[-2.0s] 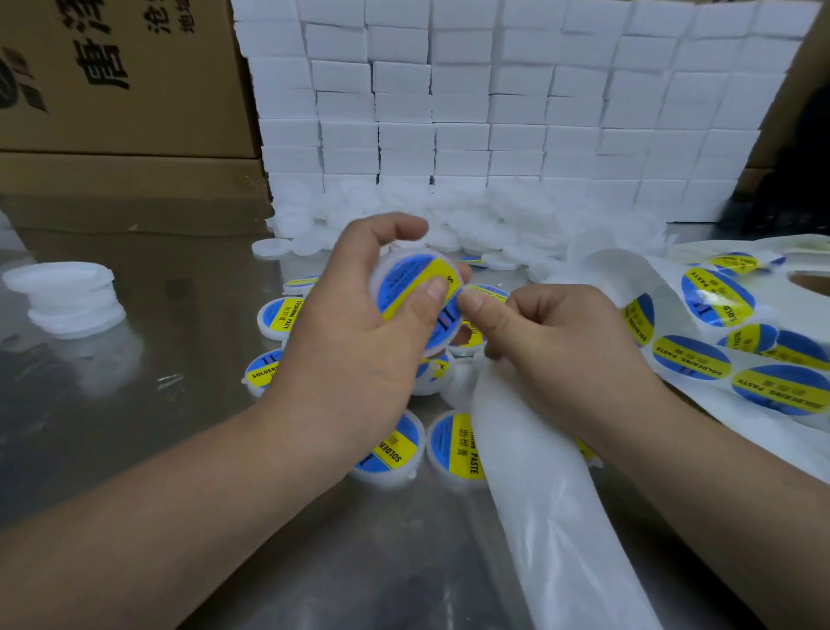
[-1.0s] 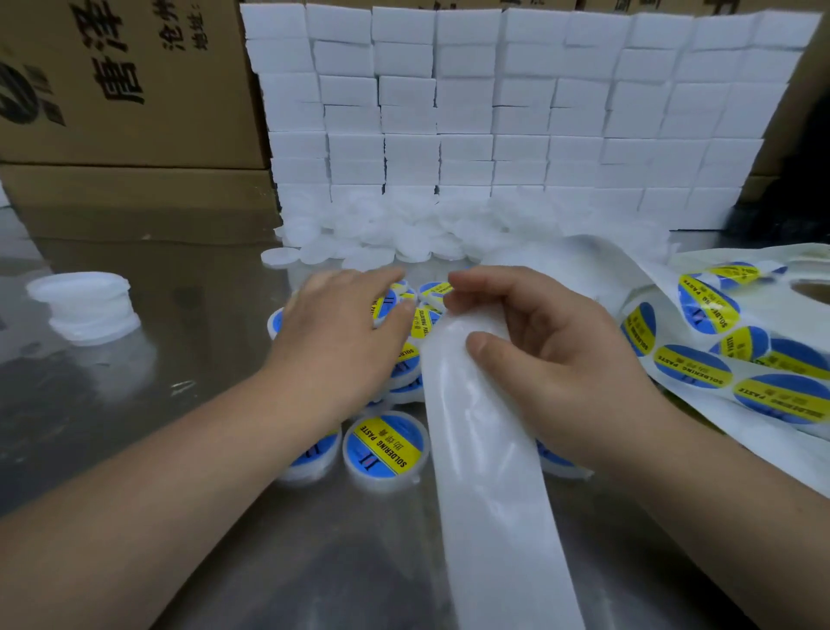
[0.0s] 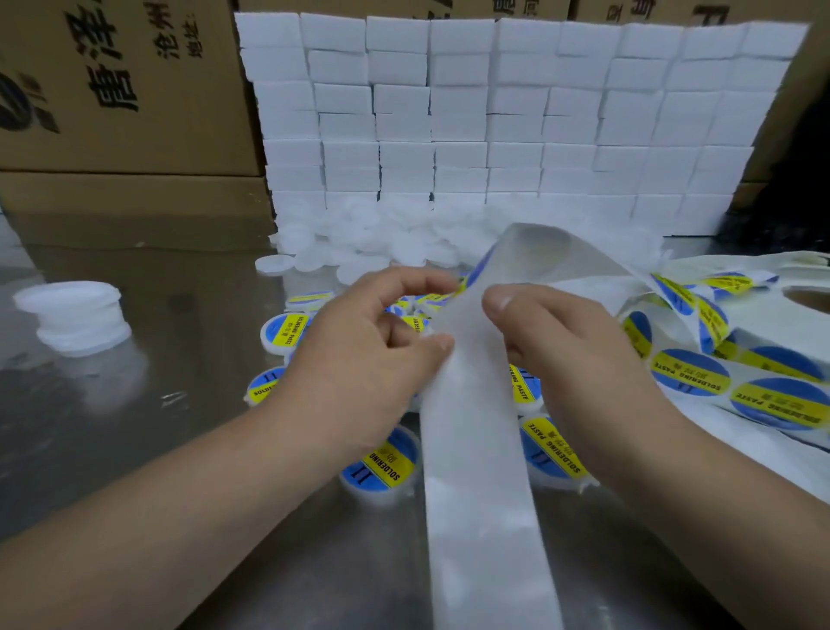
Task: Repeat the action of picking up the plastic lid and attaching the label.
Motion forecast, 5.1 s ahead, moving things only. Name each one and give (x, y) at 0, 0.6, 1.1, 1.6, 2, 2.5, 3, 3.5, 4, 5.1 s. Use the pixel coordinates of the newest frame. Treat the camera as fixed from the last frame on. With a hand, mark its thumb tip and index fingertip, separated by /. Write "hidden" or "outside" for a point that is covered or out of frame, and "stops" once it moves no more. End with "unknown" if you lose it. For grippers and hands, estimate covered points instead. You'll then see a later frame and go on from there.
round white plastic lid: hidden hidden hidden (378, 263) (385, 210) (460, 306) (409, 292) (366, 280) (369, 284) (403, 299)
long white label backing strip: (469, 390) (494, 412) (488, 398) (489, 391) (504, 389) (511, 412) (526, 410) (548, 410) (537, 420) (524, 424)
round blue and yellow label: (477, 269) (478, 289) (490, 273) (489, 270) (515, 254) (507, 281) (402, 220) (453, 270) (472, 279) (434, 317)
left hand: (448, 327)/(468, 284) (450, 321)/(487, 324) (345, 258)/(351, 258) (365, 273)/(357, 282) (379, 177)/(396, 180) (518, 305)/(540, 270) (388, 220)/(395, 251) (430, 257)/(397, 277) (445, 269)/(405, 282) (394, 235)/(437, 242)
right hand: (471, 295)/(458, 330) (470, 342)/(439, 313) (479, 318)/(477, 322) (475, 317)/(474, 321) (501, 299)/(488, 295) (498, 321)/(489, 340) (516, 301)/(502, 267) (571, 281)/(526, 228) (531, 303)/(497, 337) (464, 310)/(456, 329)

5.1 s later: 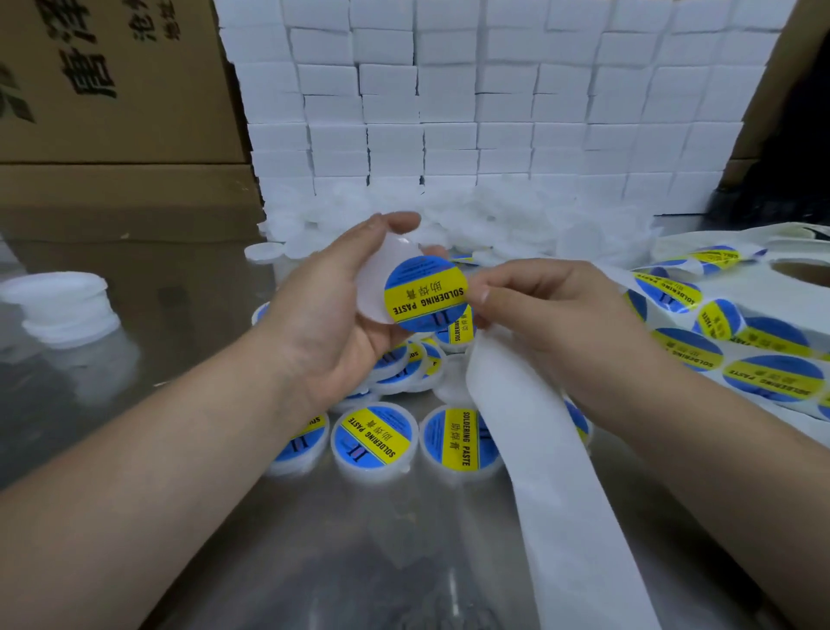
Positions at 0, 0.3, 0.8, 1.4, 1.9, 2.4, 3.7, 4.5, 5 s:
round white plastic lid: (394, 278) (405, 293) (414, 299) (417, 301) (418, 301) (433, 284) (414, 352) (405, 348) (405, 348)
long white label backing strip: (516, 396) (517, 398) (516, 400) (518, 402) (515, 403) (521, 407) (501, 409) (469, 368) (480, 356)
round blue and yellow label: (425, 294) (420, 298) (421, 303) (423, 303) (423, 304) (435, 286) (415, 351) (405, 345) (405, 345)
left hand: (383, 212)/(426, 219) (383, 203)/(452, 242) (462, 284)/(478, 250) (458, 288)/(469, 243) (458, 285)/(471, 245) (470, 264)/(476, 207) (396, 281)/(382, 276) (424, 236)/(445, 217) (462, 306)/(509, 245)
right hand: (455, 286)/(448, 305) (449, 295)/(438, 304) (446, 298)/(430, 314) (446, 292)/(432, 307) (447, 293)/(435, 313) (462, 284)/(458, 313) (464, 299)/(451, 314) (472, 292)/(473, 294) (503, 229)/(463, 251)

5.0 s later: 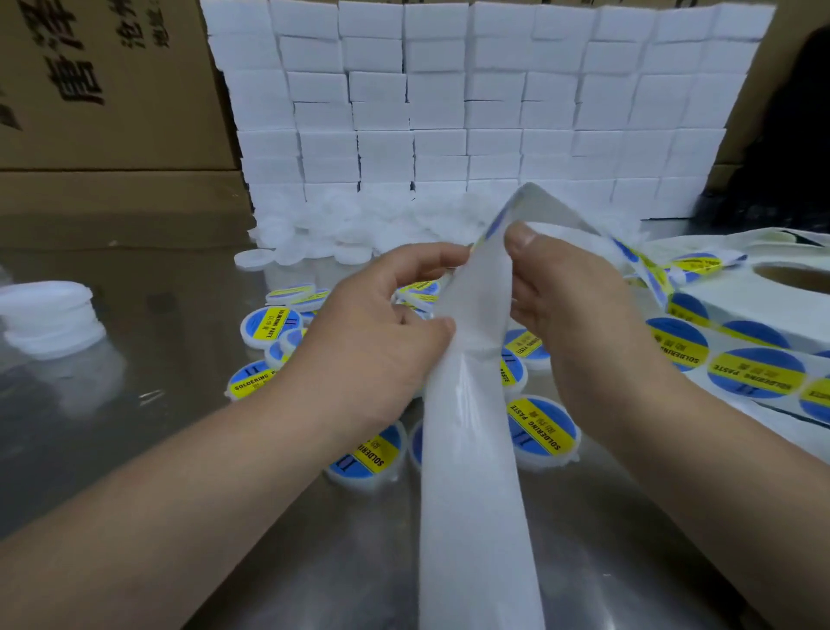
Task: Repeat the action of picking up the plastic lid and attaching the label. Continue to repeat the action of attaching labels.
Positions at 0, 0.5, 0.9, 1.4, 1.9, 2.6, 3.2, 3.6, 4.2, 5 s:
round white plastic lid: hidden hidden hidden hidden (397, 250) (384, 195) hidden hidden (371, 339) hidden
long white label backing strip: (467, 364) (506, 377) (493, 393) (491, 363) (492, 359) (492, 361) (463, 366) (432, 405) (461, 416) (476, 381)
round blue and yellow label: (494, 223) (508, 234) (506, 275) (495, 270) (495, 262) (495, 249) (490, 242) (433, 288) (442, 309) (379, 239)
left hand: (449, 314)/(494, 252) (468, 308)/(500, 299) (367, 208)/(389, 198) (364, 245)/(403, 215) (370, 232)/(386, 226) (367, 184)/(381, 169) (435, 277)/(462, 233) (404, 283)/(428, 260) (449, 328)/(443, 311) (351, 230)/(326, 303)
right hand: (487, 238)/(448, 260) (494, 281)/(469, 260) (508, 314)/(483, 289) (498, 309)/(462, 268) (493, 294)/(477, 233) (496, 278)/(479, 269) (465, 279)/(466, 275) (426, 333)/(437, 333) (450, 332)/(433, 343) (512, 285)/(480, 190)

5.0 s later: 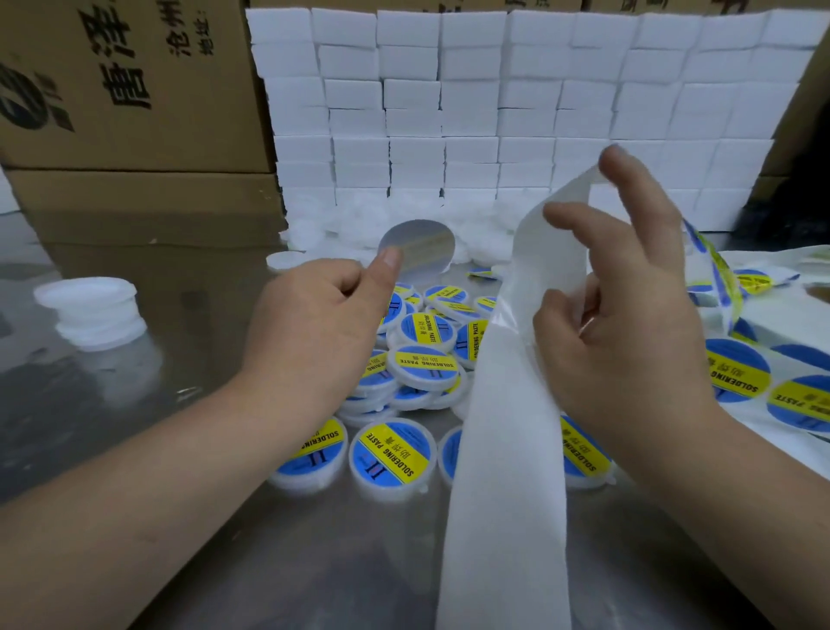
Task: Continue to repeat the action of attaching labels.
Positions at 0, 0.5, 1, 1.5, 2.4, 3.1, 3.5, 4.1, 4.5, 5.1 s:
round white plastic lid: hidden hidden (393, 324) (377, 300) (414, 302) (439, 321) (439, 321) (442, 323) (443, 316) (454, 334)
long white label backing strip: (512, 396) (518, 411) (531, 412) (536, 399) (514, 423) (516, 433) (517, 435) (522, 437) (534, 446) (509, 456)
round blue and yellow label: (416, 248) (454, 275) (478, 301) (503, 273) (448, 318) (446, 324) (447, 325) (450, 328) (450, 319) (459, 336)
left hand: (389, 238)/(360, 309) (426, 266)/(384, 334) (459, 307)/(416, 326) (397, 311)/(377, 259) (398, 257)/(438, 240) (450, 312)/(470, 256) (453, 312)/(471, 256) (454, 313)/(489, 263) (452, 305)/(484, 247) (456, 307)/(489, 283)
right hand: (552, 299)/(526, 203) (515, 310)/(483, 327) (497, 283)/(505, 330) (522, 271)/(515, 292) (467, 320)/(464, 333) (465, 319)/(466, 342) (465, 318)/(466, 341) (467, 320)/(473, 349) (471, 318)/(525, 357) (453, 332)/(465, 368)

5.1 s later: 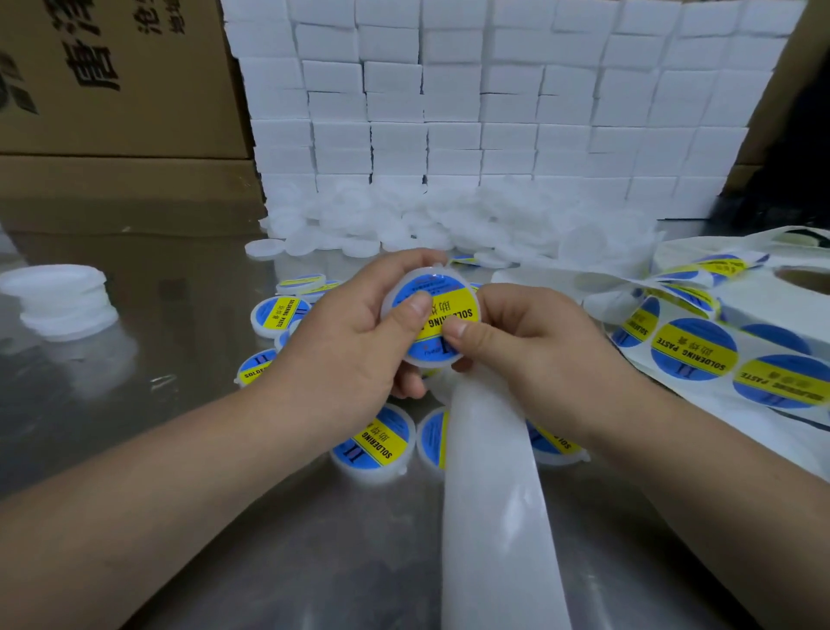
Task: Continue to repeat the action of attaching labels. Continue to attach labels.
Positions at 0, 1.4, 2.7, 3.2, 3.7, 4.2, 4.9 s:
round white plastic lid: (431, 316) (399, 360) (443, 391) stops
long white label backing strip: (486, 435) (453, 386) (489, 382) (518, 383) (494, 382) (518, 388) (505, 389)
round blue and yellow label: (434, 317) (399, 357) (445, 386) stops
left hand: (433, 289)/(465, 263) (435, 325)/(450, 256) (389, 387)/(448, 337) (413, 335)/(438, 289) (465, 337)/(462, 265) (484, 382)/(490, 368) (336, 232)/(364, 224)
right hand: (430, 313)/(444, 351) (464, 330)/(423, 282) (478, 275)/(475, 293) (499, 308)/(490, 295) (493, 322)/(428, 268) (488, 298)/(481, 298) (507, 305)/(495, 306)

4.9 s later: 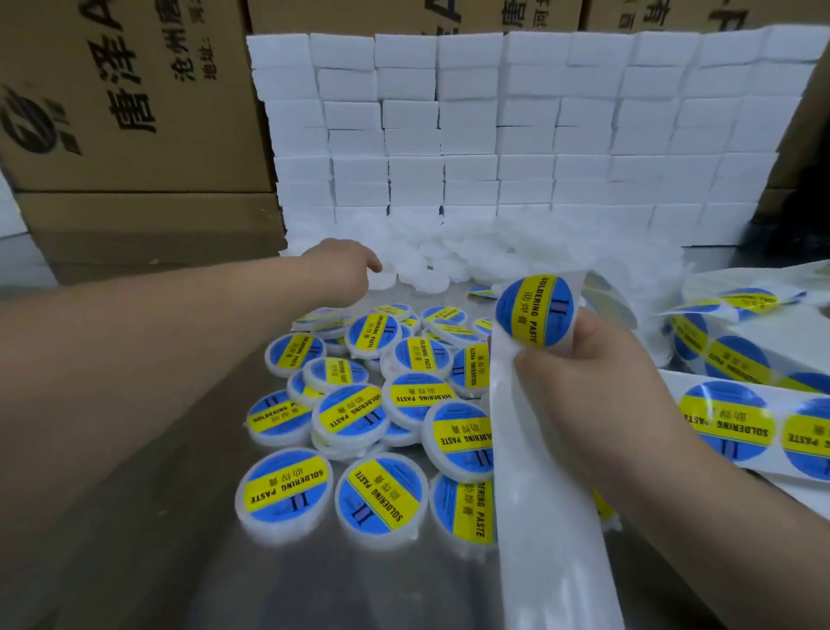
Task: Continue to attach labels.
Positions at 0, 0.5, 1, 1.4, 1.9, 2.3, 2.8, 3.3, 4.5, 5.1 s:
round white plastic lid: hidden (444, 281) (404, 231) (374, 315) (446, 360) (448, 371) (423, 349) (403, 340) (422, 355) (425, 358)
long white label backing strip: (525, 442) (523, 442) (519, 442) (518, 441) (516, 460) (516, 455) (505, 451) (511, 450) (514, 457) (507, 460)
left hand: (352, 267)/(380, 259) (424, 300)/(435, 283) (407, 205)/(410, 222) (365, 263)/(393, 278) (498, 341)/(502, 303) (512, 370)/(521, 308) (491, 344)/(465, 288) (456, 316)/(453, 345) (498, 344)/(484, 353) (496, 351)/(480, 360)
right hand: (525, 350)/(513, 351) (517, 347)/(510, 336) (520, 338)/(505, 334) (527, 353)/(497, 358) (495, 352)/(459, 352) (509, 356)/(484, 356) (500, 349)/(466, 359) (495, 343)/(473, 349) (473, 339)/(488, 301) (475, 350)/(473, 262)

